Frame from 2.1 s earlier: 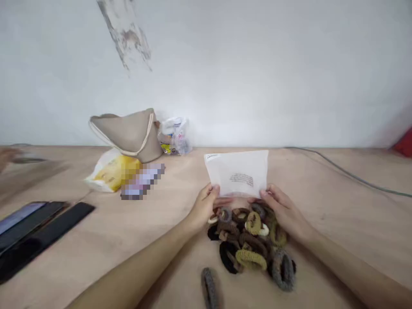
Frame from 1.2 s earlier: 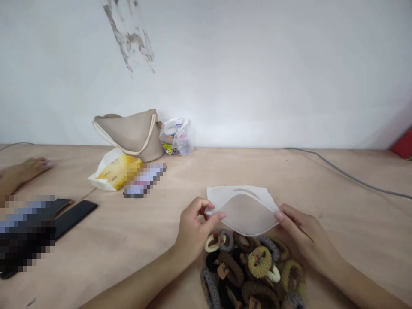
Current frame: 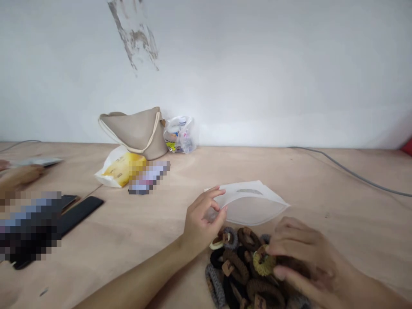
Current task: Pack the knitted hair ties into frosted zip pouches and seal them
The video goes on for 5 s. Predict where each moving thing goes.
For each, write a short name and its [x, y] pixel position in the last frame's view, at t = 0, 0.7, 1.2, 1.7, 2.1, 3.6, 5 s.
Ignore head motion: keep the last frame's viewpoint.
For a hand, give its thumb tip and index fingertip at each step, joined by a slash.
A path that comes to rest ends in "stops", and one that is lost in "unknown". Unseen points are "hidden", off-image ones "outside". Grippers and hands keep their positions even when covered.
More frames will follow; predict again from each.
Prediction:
frosted zip pouch: [248, 203] [248, 201] [248, 201] [249, 202] [249, 203] [251, 208] [246, 211]
tan knitted hair tie: [263, 261] [253, 214] [242, 195] [240, 195] hidden hidden hidden
olive knitted hair tie: [285, 248] [285, 248] [285, 248] [286, 246] [286, 245] [253, 201] [252, 203]
tan knitted hair tie: outside outside outside outside outside [262, 258] [240, 205]
brown knitted hair tie: [265, 292] [265, 292] [265, 292] [265, 292] [265, 292] [265, 292] [252, 224]
right hand: [279, 264]/[271, 259] [277, 235]/[268, 236] [318, 293]/[298, 281] unknown

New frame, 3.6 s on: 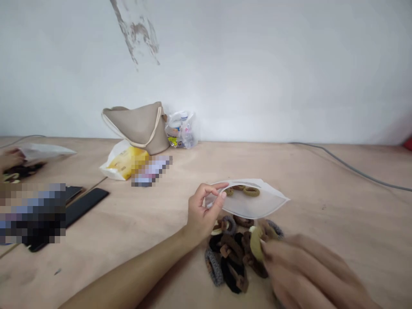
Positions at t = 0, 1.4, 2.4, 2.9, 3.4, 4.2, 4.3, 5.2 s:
tan knitted hair tie: [257, 243] [238, 196] hidden hidden hidden hidden hidden hidden
brown knitted hair tie: [258, 265] [249, 212] hidden hidden hidden hidden hidden hidden
brown knitted hair tie: [248, 245] [248, 245] [251, 207] [251, 197] [250, 197] [249, 201] [248, 201] [247, 206]
brown knitted hair tie: [243, 221] [243, 221] [240, 220] [238, 219] [235, 198] hidden hidden hidden
right hand: [281, 260]/[260, 257] [278, 222]/[271, 221] [279, 238]/[262, 235] [262, 235]/[242, 231] [253, 217]/[240, 215] [244, 254]/[235, 257] [241, 255]/[234, 257] [293, 262]/[274, 253]

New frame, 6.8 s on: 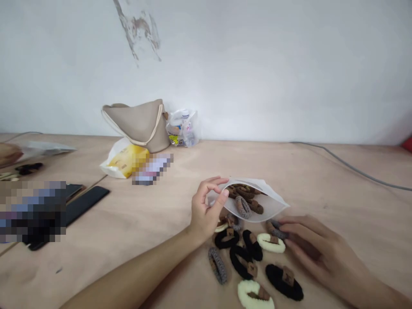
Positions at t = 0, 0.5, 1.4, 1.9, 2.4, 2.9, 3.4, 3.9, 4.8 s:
frosted zip pouch: [250, 200] [252, 195] [250, 189] [246, 194] [248, 195] [258, 198] [256, 197] [256, 198] [255, 201]
brown knitted hair tie: [255, 206] [257, 203] [257, 196] hidden hidden hidden hidden hidden hidden
grey knitted hair tie: [243, 206] [245, 203] [243, 196] [237, 209] [236, 191] [238, 189] [234, 189] hidden hidden
grey knitted hair tie: [277, 228] [273, 221] [247, 180] [249, 186] [253, 188] [254, 188] [250, 185] hidden hidden
grey knitted hair tie: [234, 221] [234, 221] [234, 221] [234, 221] [234, 221] [234, 221] [232, 220] [246, 198] [245, 199]
grey knitted hair tie: [218, 265] [218, 265] [218, 265] [218, 265] [218, 265] [218, 265] [218, 265] [215, 264] [257, 207]
left hand: [225, 191]/[220, 196] [224, 181]/[218, 186] [223, 179]/[218, 184] [228, 182]/[222, 187] [227, 184]/[222, 189] [229, 182]/[225, 186] [227, 181]/[224, 185] [227, 182]/[224, 186] [226, 185]/[222, 189]
right hand: [291, 239]/[279, 232] [283, 234]/[271, 228] [277, 213]/[261, 210] [258, 226]/[242, 218] [267, 226]/[245, 205] [258, 249]/[244, 240] [244, 243]/[225, 228] [231, 260]/[219, 255] [285, 280]/[273, 268]

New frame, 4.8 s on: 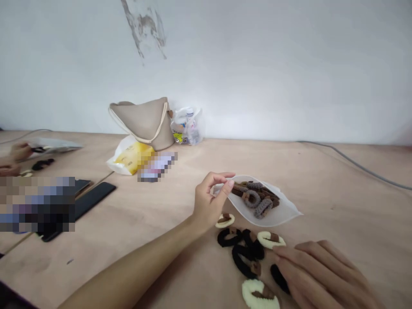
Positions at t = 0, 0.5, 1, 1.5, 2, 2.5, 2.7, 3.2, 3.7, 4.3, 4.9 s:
grey knitted hair tie: [263, 207] [266, 211] [267, 208] stops
black knitted hair tie: [280, 278] [264, 234] [253, 205] [251, 207] [256, 207] stops
black knitted hair tie: [253, 244] [253, 244] [253, 244] [253, 244] [250, 246] [261, 269] [260, 273] [247, 191] [251, 188] hidden hidden
black knitted hair tie: [246, 262] [246, 262] [246, 262] [246, 262] [246, 262] [246, 262] [246, 262] [246, 262] [236, 269] [243, 188] hidden
cream knitted hair tie: [271, 240] [271, 240] [269, 239] [247, 195] hidden hidden hidden hidden hidden hidden hidden
cream knitted hair tie: [260, 295] [260, 295] [260, 295] [260, 295] [260, 295] [260, 295] [260, 295] [260, 295] hidden hidden [250, 202]

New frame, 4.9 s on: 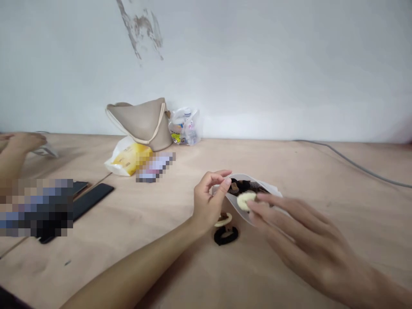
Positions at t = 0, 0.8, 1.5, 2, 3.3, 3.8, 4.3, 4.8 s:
frosted zip pouch: [252, 195] [260, 201] [260, 201] [253, 204] [265, 203] [253, 198] [272, 251] [269, 234]
black knitted hair tie: [226, 235] [236, 210] [244, 189] hidden hidden hidden hidden hidden
cream knitted hair tie: [247, 201] [259, 188] [259, 186] [257, 189] hidden hidden hidden hidden
cream knitted hair tie: [223, 219] [223, 219] [214, 254] [243, 200] hidden hidden hidden hidden
left hand: [229, 182]/[226, 187] [231, 183]/[227, 188] [231, 181]/[227, 187] [229, 182]/[226, 187] [230, 183]/[229, 186] [215, 182]/[216, 186] [254, 240]/[253, 202] [288, 278]/[276, 206]

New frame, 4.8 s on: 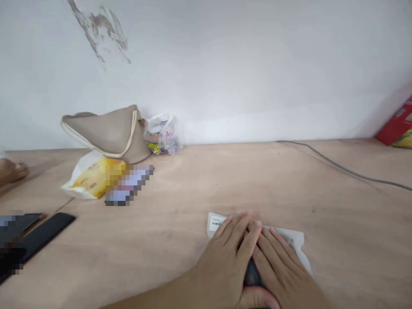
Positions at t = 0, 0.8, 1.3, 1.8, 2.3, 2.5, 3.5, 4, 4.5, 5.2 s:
frosted zip pouch: [256, 257] [252, 268] [242, 271] [238, 261] [243, 250] [241, 251] [249, 244] [246, 256] [247, 245] [254, 244]
left hand: outside/[261, 223] outside/[241, 229] [215, 216]/[214, 213] [204, 210]/[203, 206] [234, 236]/[230, 209] [253, 259]/[244, 215] [222, 282]/[221, 285] [195, 258]/[196, 257] [215, 248]/[204, 248] [216, 247]/[225, 246]
right hand: [258, 275]/[244, 243] [273, 284]/[267, 236] [270, 220]/[261, 207] [253, 204]/[252, 199] [254, 218]/[249, 200] [248, 233]/[245, 203] [294, 259]/[287, 225] [278, 244]/[290, 260] [279, 248]/[286, 262] [276, 257]/[266, 254]

